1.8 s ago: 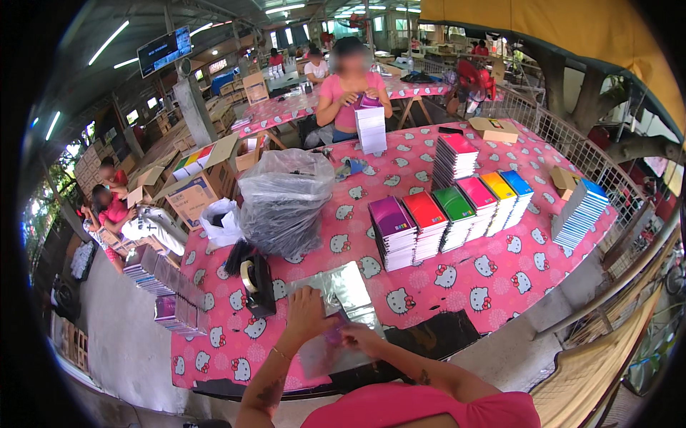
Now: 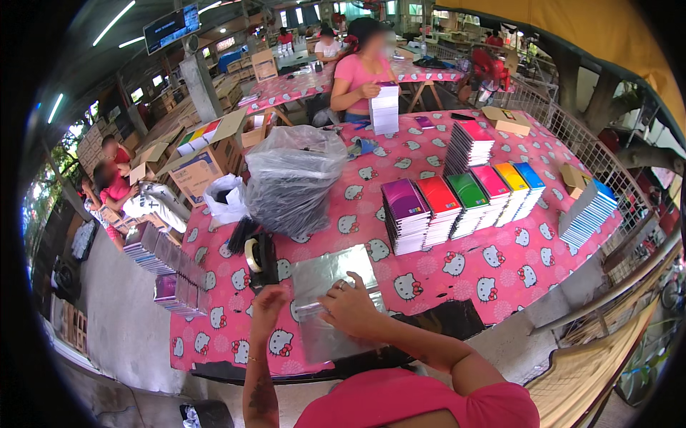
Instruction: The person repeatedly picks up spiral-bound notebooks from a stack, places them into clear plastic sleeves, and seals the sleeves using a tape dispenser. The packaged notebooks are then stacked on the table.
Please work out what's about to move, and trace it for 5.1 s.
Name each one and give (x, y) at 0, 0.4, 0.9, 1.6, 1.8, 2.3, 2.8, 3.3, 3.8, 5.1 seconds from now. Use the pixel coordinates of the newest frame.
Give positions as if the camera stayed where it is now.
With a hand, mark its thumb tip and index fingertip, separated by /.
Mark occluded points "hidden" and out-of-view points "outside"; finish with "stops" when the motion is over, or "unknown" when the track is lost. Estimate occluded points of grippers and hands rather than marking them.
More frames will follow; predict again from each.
plastic-wrapped notebook pack with purple cover: (315, 311) (315, 309) (344, 307) (344, 310) (345, 313) (350, 311) (349, 310) (352, 317) (351, 313) (347, 308)
left hand: (286, 298)/(285, 290) (314, 302)/(317, 294) (338, 290)/(344, 285) (328, 291)/(324, 276) (331, 296)/(332, 286) (334, 288)/(329, 275) (330, 295)/(330, 287) (338, 316)/(337, 294) (339, 302)/(335, 297) (294, 280)/(286, 273)
right hand: (324, 313)/(324, 301) (331, 312)/(335, 287) (352, 326)/(337, 306) (345, 316)/(336, 302) (348, 316)/(338, 304) (342, 292)/(334, 276) (331, 294)/(327, 281) (352, 312)/(340, 294) (346, 308)/(344, 298) (342, 294)/(341, 281)

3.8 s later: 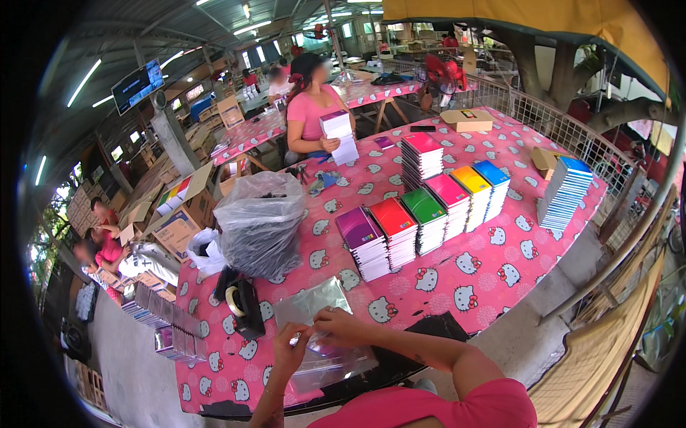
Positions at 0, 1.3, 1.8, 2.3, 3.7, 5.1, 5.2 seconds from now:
plastic-wrapped notebook pack with purple cover: (325, 343) (322, 340) (319, 342) (318, 339) (312, 342) (286, 358) (241, 354)
left hand: (311, 335)/(306, 331) (275, 320)/(267, 314) (238, 326)/(239, 326) (239, 335)/(240, 336) (312, 326)/(305, 320) (298, 362)/(276, 344) (271, 360)/(246, 345)
right hand: (321, 339)/(317, 330) (317, 327)/(315, 314) (317, 326)/(315, 315) (317, 326)/(315, 315) (319, 327)/(317, 313) (350, 337)/(344, 330) (352, 337)/(347, 330)

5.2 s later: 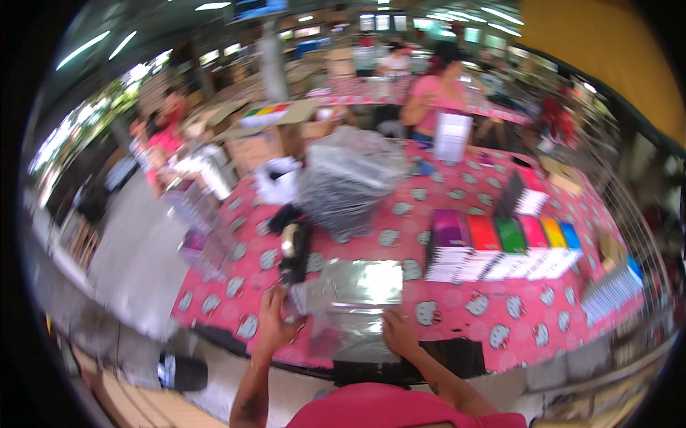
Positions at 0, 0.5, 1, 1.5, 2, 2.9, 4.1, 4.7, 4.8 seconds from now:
plastic-wrapped notebook pack with purple cover: (302, 303) (187, 235) stops
blue spiral notebook: (569, 236) (569, 236) (569, 236) (569, 236) (584, 260) (533, 311) stops
yellow spiral notebook: (553, 233) (553, 233) (553, 233) (553, 233) (557, 234) (528, 319) hidden hidden hidden
green spiral notebook: hidden hidden hidden hidden hidden hidden (523, 279) (527, 323) (527, 323)
red spiral notebook: (482, 233) (482, 233) (482, 233) (482, 233) (482, 233) (482, 233) (554, 255) (588, 307) (588, 307)
yellow spiral notebook: hidden hidden hidden hidden hidden (561, 237) (561, 237) (570, 240) (576, 257)
left hand: (307, 314)/(291, 289) (187, 237)/(195, 252) (182, 234)/(182, 249) (373, 265)/(371, 258) (551, 255)/(553, 243) (516, 274)/(521, 257) (496, 283)/(509, 267) (533, 251)/(536, 237) (542, 250)/(544, 233)
right hand: (387, 324)/(386, 316) (398, 323)/(399, 313) (396, 323)/(398, 313) (542, 280)/(555, 264) (584, 278)/(586, 267) (535, 267)/(541, 249) (520, 307)/(519, 293) (556, 263)/(555, 250) (553, 281)/(554, 270)

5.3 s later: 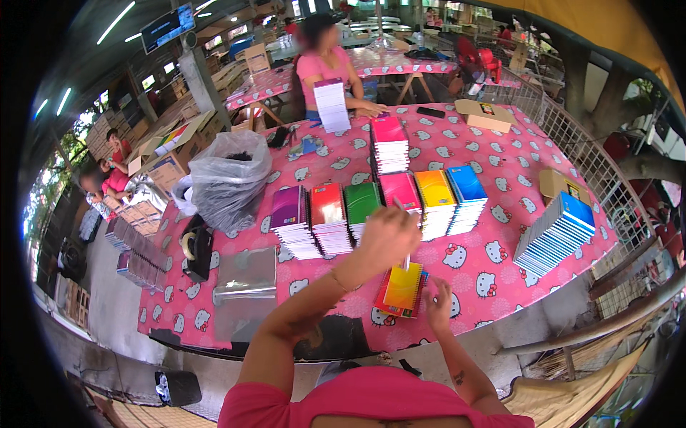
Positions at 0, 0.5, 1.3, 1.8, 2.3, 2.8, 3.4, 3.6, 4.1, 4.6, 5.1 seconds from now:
pink spiral notebook: (403, 230) (397, 291) hidden hidden hidden hidden hidden hidden hidden hidden hidden
purple spiral notebook: (286, 207) (287, 206) (404, 288) (367, 303) hidden hidden hidden hidden hidden hidden hidden
bundle of assorted spiral notebooks: hidden hidden (405, 292) (368, 308) (246, 307) (245, 310) (235, 295) (249, 287) stops
clear plastic wrapping sheet: (245, 293) (245, 293) (245, 293) (245, 293) (245, 293) (245, 293) (245, 293) (245, 293) (245, 293) (241, 310) (239, 299)
left hand: (412, 233)/(409, 222) (317, 223)/(320, 205) (403, 292)/(395, 274) (345, 329)/(349, 305) (254, 325)/(244, 300) (246, 327)/(228, 293) (232, 289)/(230, 292) (241, 279)/(240, 292) (233, 282)/(239, 293) (233, 325)/(233, 320) (228, 294)/(229, 292)
right hand: (422, 291)/(428, 280) (420, 293)/(427, 283) (420, 283)/(429, 281) (373, 293)/(369, 296) (247, 326)/(258, 288) (252, 331)/(262, 300) (273, 311)/(271, 275) (283, 311)/(279, 275) (273, 289)/(276, 290) (270, 324)/(273, 317) (270, 292)/(271, 295)

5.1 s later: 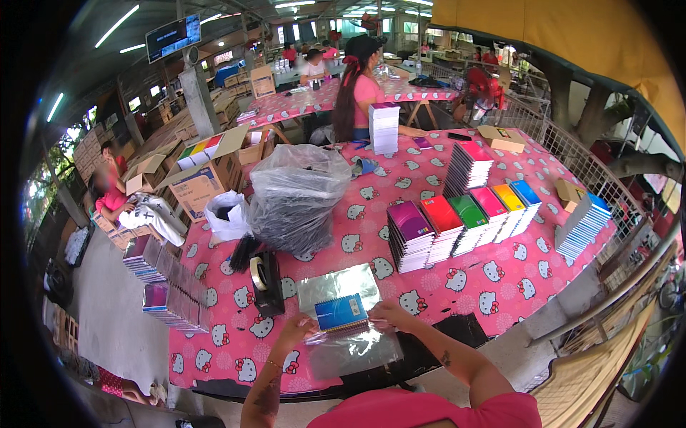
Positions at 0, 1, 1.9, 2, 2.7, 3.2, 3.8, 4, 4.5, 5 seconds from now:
clear plastic wrapping sheet: (343, 325) (333, 315) (335, 314) (335, 315) (336, 311) (333, 318) (335, 315) (340, 313) (336, 314) (340, 318)
left hand: (311, 324)/(312, 322) (330, 285)/(328, 283) (339, 317)/(341, 309) (339, 318)/(340, 310) (345, 321)/(340, 307) (260, 298)/(259, 298) (294, 313)/(294, 314) (342, 309)/(331, 316) (356, 330)/(352, 317) (264, 296)/(252, 291)
right hand: (370, 311)/(369, 316) (330, 344)/(326, 324) (335, 343)/(333, 326) (335, 343)/(333, 326) (355, 328)/(346, 308) (354, 330)/(347, 312) (354, 330)/(348, 314) (354, 331)/(347, 314) (337, 296)/(339, 290) (357, 310)/(351, 299)

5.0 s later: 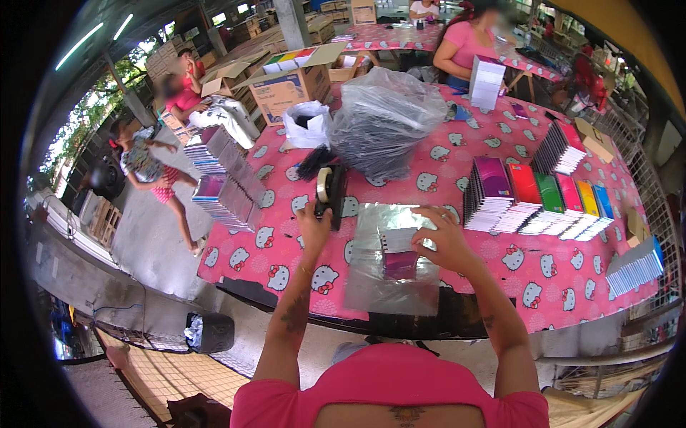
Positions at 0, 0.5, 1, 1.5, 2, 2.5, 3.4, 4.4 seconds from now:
left hand: (324, 209)/(314, 200) (318, 223)/(315, 222) (377, 233)/(382, 227) (404, 227)/(396, 196) (390, 234)/(391, 228) (391, 248)/(392, 236) (315, 212)/(312, 213) (396, 225)/(395, 219)
right hand: (415, 250)/(414, 236) (389, 249)/(389, 231) (406, 244)/(425, 210) (405, 266)/(399, 245) (401, 234)/(398, 218) (405, 249)/(403, 237) (399, 236)/(404, 220) (403, 237)/(410, 222)

